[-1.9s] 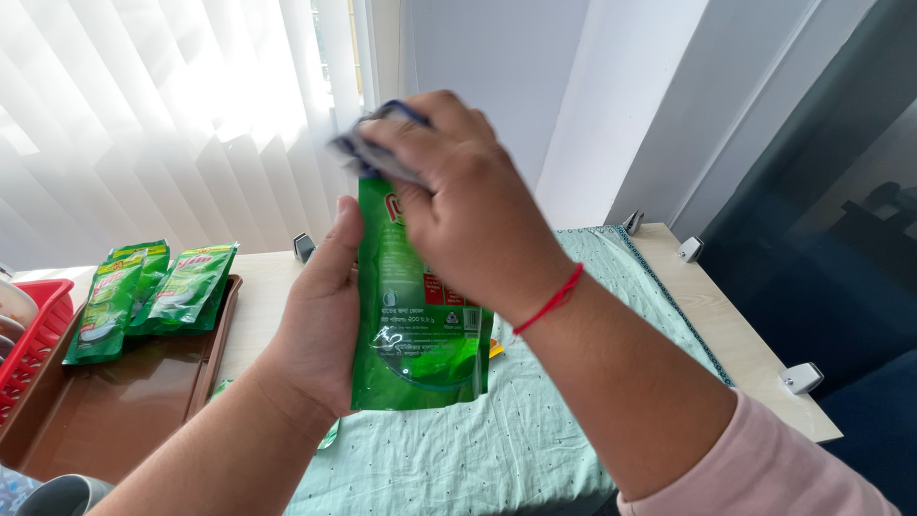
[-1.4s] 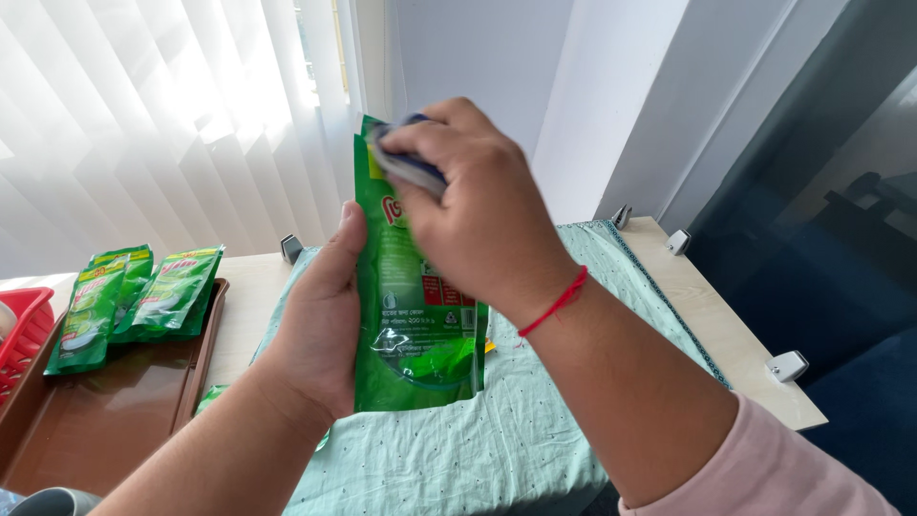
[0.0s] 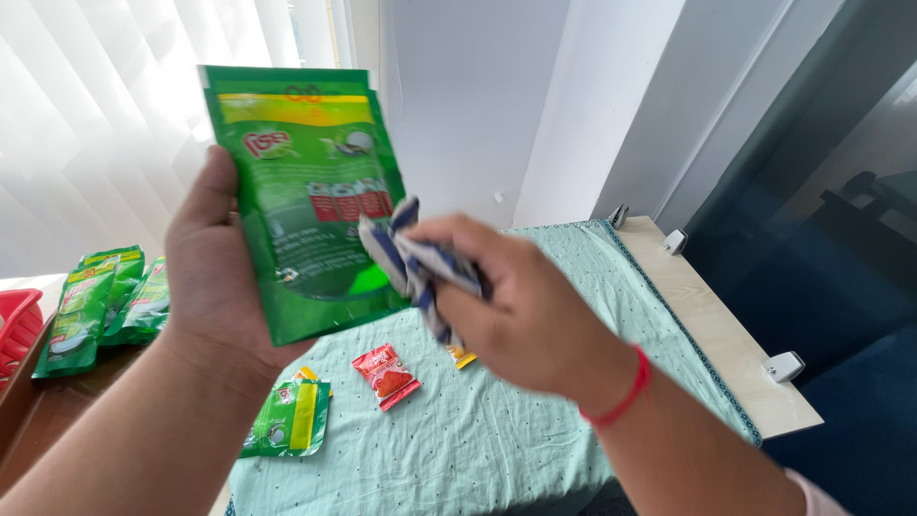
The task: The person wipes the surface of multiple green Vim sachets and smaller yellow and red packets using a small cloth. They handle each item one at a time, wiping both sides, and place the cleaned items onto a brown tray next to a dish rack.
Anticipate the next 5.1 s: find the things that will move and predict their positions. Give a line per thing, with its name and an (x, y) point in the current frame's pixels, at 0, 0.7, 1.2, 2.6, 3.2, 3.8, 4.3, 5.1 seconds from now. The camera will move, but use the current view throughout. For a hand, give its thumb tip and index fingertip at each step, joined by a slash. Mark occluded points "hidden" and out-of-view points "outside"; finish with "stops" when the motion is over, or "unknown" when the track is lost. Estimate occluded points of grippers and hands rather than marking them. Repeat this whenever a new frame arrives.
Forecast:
green Vim sachet: (308, 201) (356, 244) (291, 270) (175, 382) (227, 369) (203, 236) (152, 268) (53, 345)
blue and white striped cloth: (420, 267) (389, 211) (419, 295) (108, 509) (140, 498) outside outside outside
left hand: (224, 143)/(325, 124) (288, 181)/(380, 175) (246, 215)/(331, 209) (138, 379)/(181, 402) (171, 376)/(194, 379) outside outside outside
right hand: (435, 284)/(398, 253) (385, 224)/(371, 177) (405, 289)/(396, 282) (239, 380)/(172, 364) (269, 348)/(255, 341) (250, 238)/(253, 223) (196, 270)/(204, 252) (119, 339)/(132, 312)

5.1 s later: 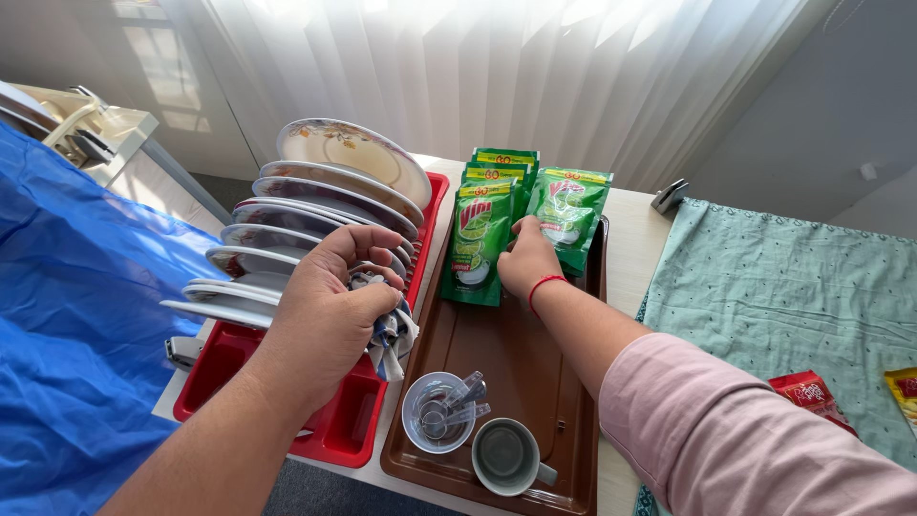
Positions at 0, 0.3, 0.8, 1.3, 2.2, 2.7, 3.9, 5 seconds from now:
green Vim sachet: (630, 406) (630, 406) (630, 406) (630, 406) (611, 388) (626, 354) outside outside
blue and white striped cloth: (385, 324) (409, 316) (526, 319) (709, 446) outside outside outside outside
left hand: (399, 293)/(406, 248) (421, 288)/(426, 244) (527, 291)/(534, 244) (743, 417)/(739, 367) (671, 481)/(694, 389) (715, 389)/(677, 317) outside outside
right hand: (506, 255)/(516, 229) (506, 270)/(523, 245) (551, 315)/(548, 279) (743, 462)/(743, 408) outside outside outside outside

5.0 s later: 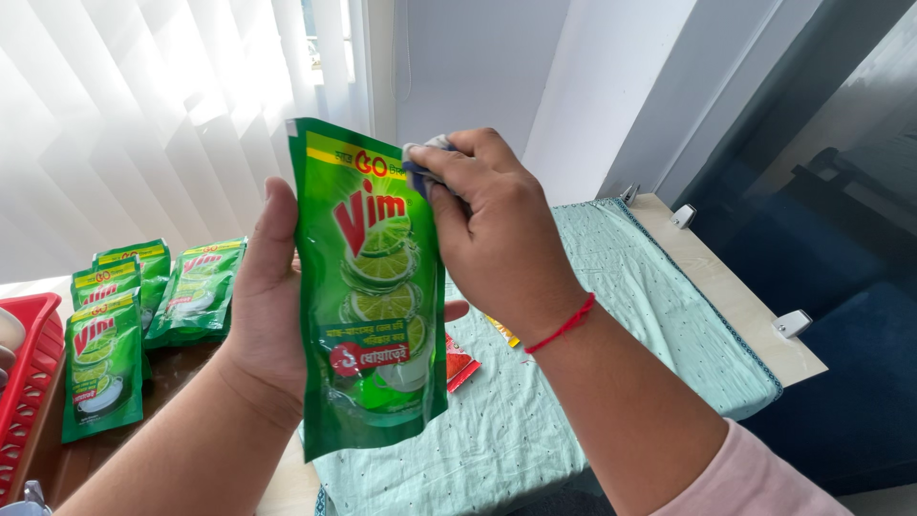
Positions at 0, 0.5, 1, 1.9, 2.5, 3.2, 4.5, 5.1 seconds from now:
green Vim sachet: (371, 287) (335, 246) (358, 273) (341, 226) (351, 214) (321, 191) (396, 271) (333, 239)
blue and white striped cloth: (426, 162) (321, 274) (420, 143) (411, 196) (438, 197) (380, 285) (368, 214) (416, 230)
left hand: (266, 179)/(405, 177) (229, 169)/(383, 174) (240, 164)/(372, 156) (211, 115)/(324, 110) (225, 101)/(366, 100) (193, 110)/(352, 104) (351, 206)/(433, 207) (264, 187)/(366, 165)
right hand: (431, 180)/(409, 152) (342, 342)/(285, 286) (419, 159)/(390, 116) (433, 210)/(397, 177) (439, 201)/(423, 165) (393, 321)/(362, 288) (369, 198)/(383, 165) (418, 245)/(429, 244)

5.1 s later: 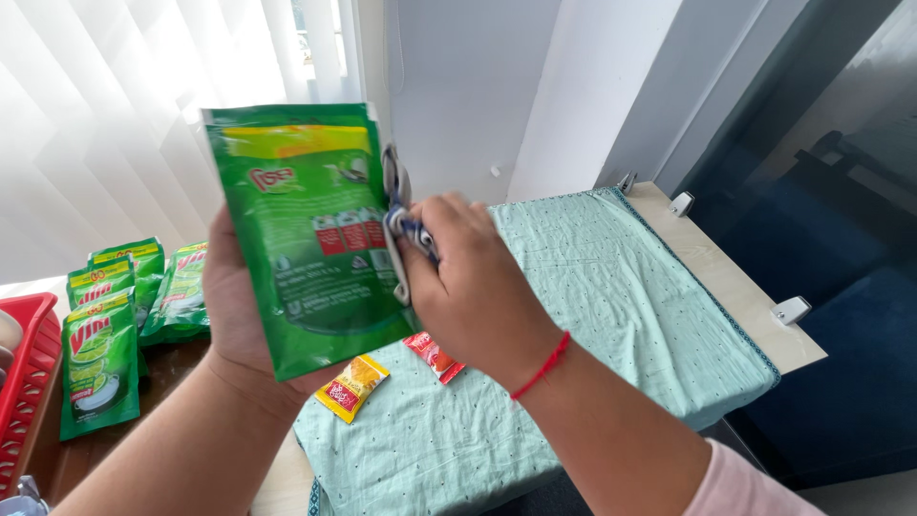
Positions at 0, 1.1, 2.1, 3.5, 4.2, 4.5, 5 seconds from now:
green Vim sachet: (312, 236) (346, 280) (214, 276) (199, 308) (203, 340) stops
blue and white striped cloth: (403, 225) (274, 396) outside outside (87, 348) (209, 364) (576, 347)
left hand: (242, 183)/(348, 158) (309, 310)/(328, 301) (27, 370)/(5, 360) (52, 355)/(43, 324) (113, 345)/(107, 305) (223, 332)/(257, 295) (380, 347)/(373, 338)
right hand: (405, 240)/(416, 239) (362, 294)/(346, 283) (246, 266)/(238, 244) (231, 292)/(233, 292) (165, 350)/(160, 300) (255, 383)/(227, 335) (577, 338)/(577, 323)

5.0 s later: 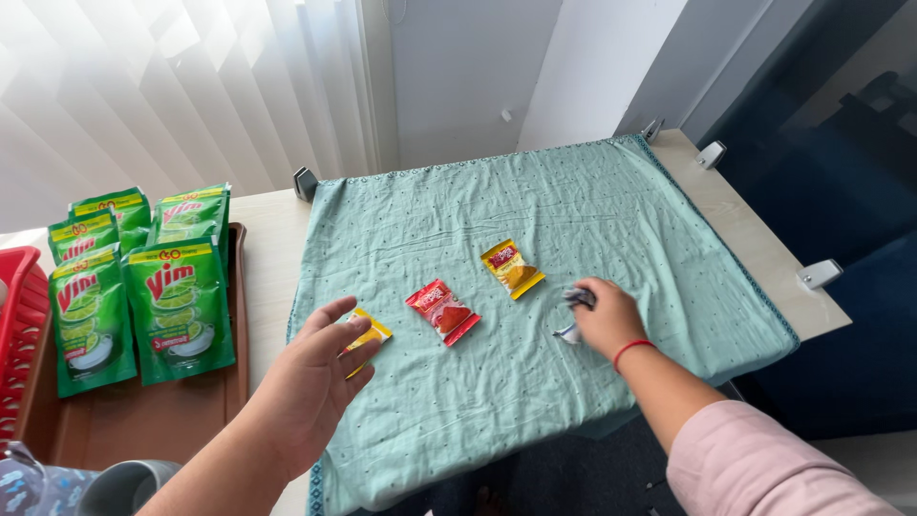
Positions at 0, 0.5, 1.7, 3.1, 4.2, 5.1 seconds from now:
blue and white striped cloth: (576, 312) (621, 311) (634, 314) stops
small red packet: (443, 311) (443, 311) (451, 303) (234, 312) (94, 395) (69, 439)
left hand: (362, 314)/(359, 301) (428, 301)/(425, 297) (335, 353)/(348, 348) (276, 321)/(295, 314) outside outside
right hand: (577, 302)/(578, 286) (628, 313)/(622, 298) (461, 330)/(473, 303) (319, 251)/(306, 267) (242, 361)/(242, 359) (260, 395)/(267, 380)

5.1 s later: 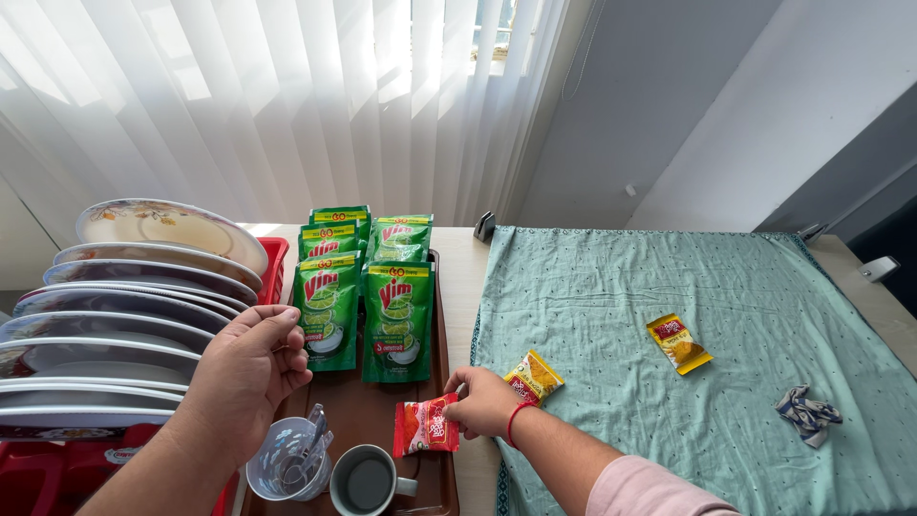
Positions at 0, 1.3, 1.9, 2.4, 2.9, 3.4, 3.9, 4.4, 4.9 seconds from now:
small yellow packet: (532, 378) (532, 378) (531, 386) (549, 373) (535, 356) (536, 410) (514, 391) (429, 357) (400, 394)
left hand: (288, 310)/(294, 316) (457, 302)/(458, 307) (468, 356)/(470, 364) (481, 384)/(479, 392) (516, 381)/(511, 378) (517, 392)/(519, 390) (489, 369)/(487, 373) (308, 338)/(291, 321) (260, 363)/(249, 352)
right hand: (445, 414)/(446, 400) (578, 420)/(571, 379) (540, 394)/(547, 361) (549, 382)/(539, 366) (547, 381)/(544, 350) (550, 368)/(537, 331) (525, 358)/(512, 350) (448, 350)/(456, 325) (409, 384)/(414, 359)

